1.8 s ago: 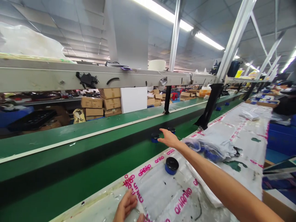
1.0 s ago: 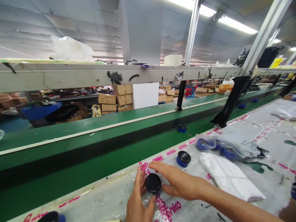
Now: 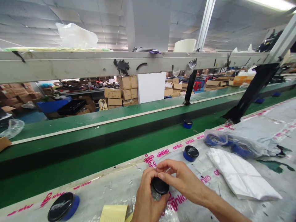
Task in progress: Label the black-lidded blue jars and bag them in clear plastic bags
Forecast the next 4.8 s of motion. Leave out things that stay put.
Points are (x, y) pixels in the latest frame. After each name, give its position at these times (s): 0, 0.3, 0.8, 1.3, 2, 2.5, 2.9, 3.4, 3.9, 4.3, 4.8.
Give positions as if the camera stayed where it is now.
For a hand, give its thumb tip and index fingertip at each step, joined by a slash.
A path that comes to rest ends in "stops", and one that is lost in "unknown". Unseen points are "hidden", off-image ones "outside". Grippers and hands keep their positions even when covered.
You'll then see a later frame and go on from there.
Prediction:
left hand: (162, 195)/(161, 178) (162, 195)/(162, 176) (164, 204)/(154, 166) (165, 199)/(161, 176) (165, 202)/(163, 178) (164, 197)/(160, 173) (165, 198)/(161, 173) (164, 197)/(160, 173) (165, 195)/(160, 173) stops
right hand: (158, 173)/(155, 172) (161, 173)/(162, 178) (173, 166)/(172, 173) (176, 182)/(178, 194) (169, 186)/(172, 196) (169, 189)/(170, 197) (168, 188)/(168, 196) (168, 188)/(167, 196) (169, 189)/(167, 195) (169, 189)/(167, 195) (168, 191)/(165, 192)

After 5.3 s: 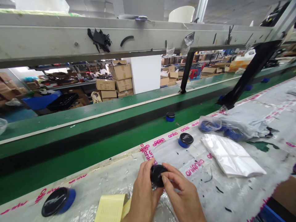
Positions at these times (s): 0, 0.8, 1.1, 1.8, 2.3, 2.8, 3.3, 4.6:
left hand: (159, 181)/(155, 161) (159, 181)/(155, 161) (159, 182)/(155, 161) (160, 182)/(156, 162) (160, 183)/(156, 160) (163, 185)/(157, 162) (162, 186)/(157, 162) (160, 186)/(158, 162)
right hand: (164, 177)/(159, 177) (163, 176)/(161, 181) (162, 175)/(162, 182) (162, 176)/(161, 182) (162, 176)/(161, 182) (164, 174)/(164, 183) stops

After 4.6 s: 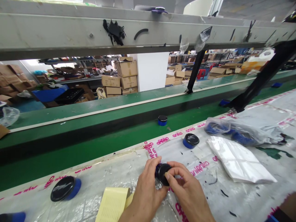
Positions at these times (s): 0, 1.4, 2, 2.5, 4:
left hand: (163, 184)/(162, 159) (166, 184)/(160, 158) (164, 185)/(163, 160) (163, 175)/(159, 160) (161, 181)/(155, 153)
right hand: (168, 173)/(167, 180) (167, 172)/(167, 180) (168, 174)/(167, 179) (169, 174)/(167, 181) (178, 175)/(172, 161)

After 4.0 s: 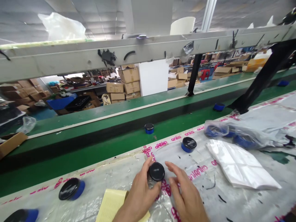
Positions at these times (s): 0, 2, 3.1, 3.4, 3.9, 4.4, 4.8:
black-lidded blue jar: (156, 173) (89, 182) stops
black-lidded blue jar: (149, 128) (149, 128) (149, 156) (163, 166) (166, 169) stops
yellow label sheet: (111, 205) (111, 205) (120, 204) (123, 203) (133, 207) (136, 206) (139, 209)
left hand: (157, 184)/(152, 157) (67, 201)/(64, 180) unknown
right hand: (172, 178)/(167, 164) (152, 152)/(152, 141) (153, 160)/(152, 139) (163, 168)/(164, 150) (166, 171)/(170, 155) (167, 171)/(169, 155) (165, 174)/(168, 158)

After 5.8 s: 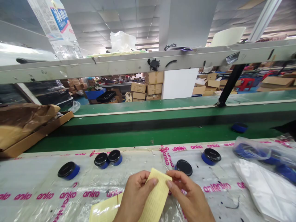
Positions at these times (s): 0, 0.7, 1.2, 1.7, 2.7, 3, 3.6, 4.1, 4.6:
yellow label sheet: (155, 195) (160, 199) (164, 202) (166, 203) (167, 205) (167, 209) (170, 196) (169, 208) (161, 211)
left hand: (160, 178)/(159, 183) (163, 177)/(163, 181) (164, 178)/(162, 188) (164, 179)/(164, 184) (164, 182)/(160, 197) (165, 184)/(161, 199) unknown
right hand: (167, 178)/(166, 174) (164, 182)/(163, 178) (166, 180)/(166, 188) (165, 181)/(165, 185) (171, 176)/(166, 177) (167, 184)/(166, 187) (172, 186)/(166, 184) (174, 193)/(171, 193) (173, 191)/(168, 194)

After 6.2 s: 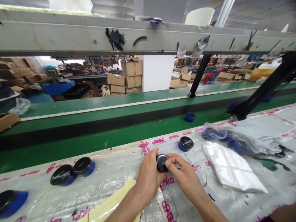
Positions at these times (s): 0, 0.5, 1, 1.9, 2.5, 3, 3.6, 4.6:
left hand: (164, 172)/(158, 150) (166, 172)/(160, 149) (166, 172)/(161, 150) (165, 172)/(162, 150) (161, 162)/(160, 150) (161, 161)/(161, 149) (165, 174)/(161, 152) (165, 175)/(159, 146)
right hand: (167, 160)/(167, 168) (168, 161)/(168, 168) (168, 162)/(167, 169) (168, 163)/(167, 168) (167, 161)/(166, 168) (171, 158)/(166, 161) (167, 156)/(167, 159) (172, 168)/(166, 156)

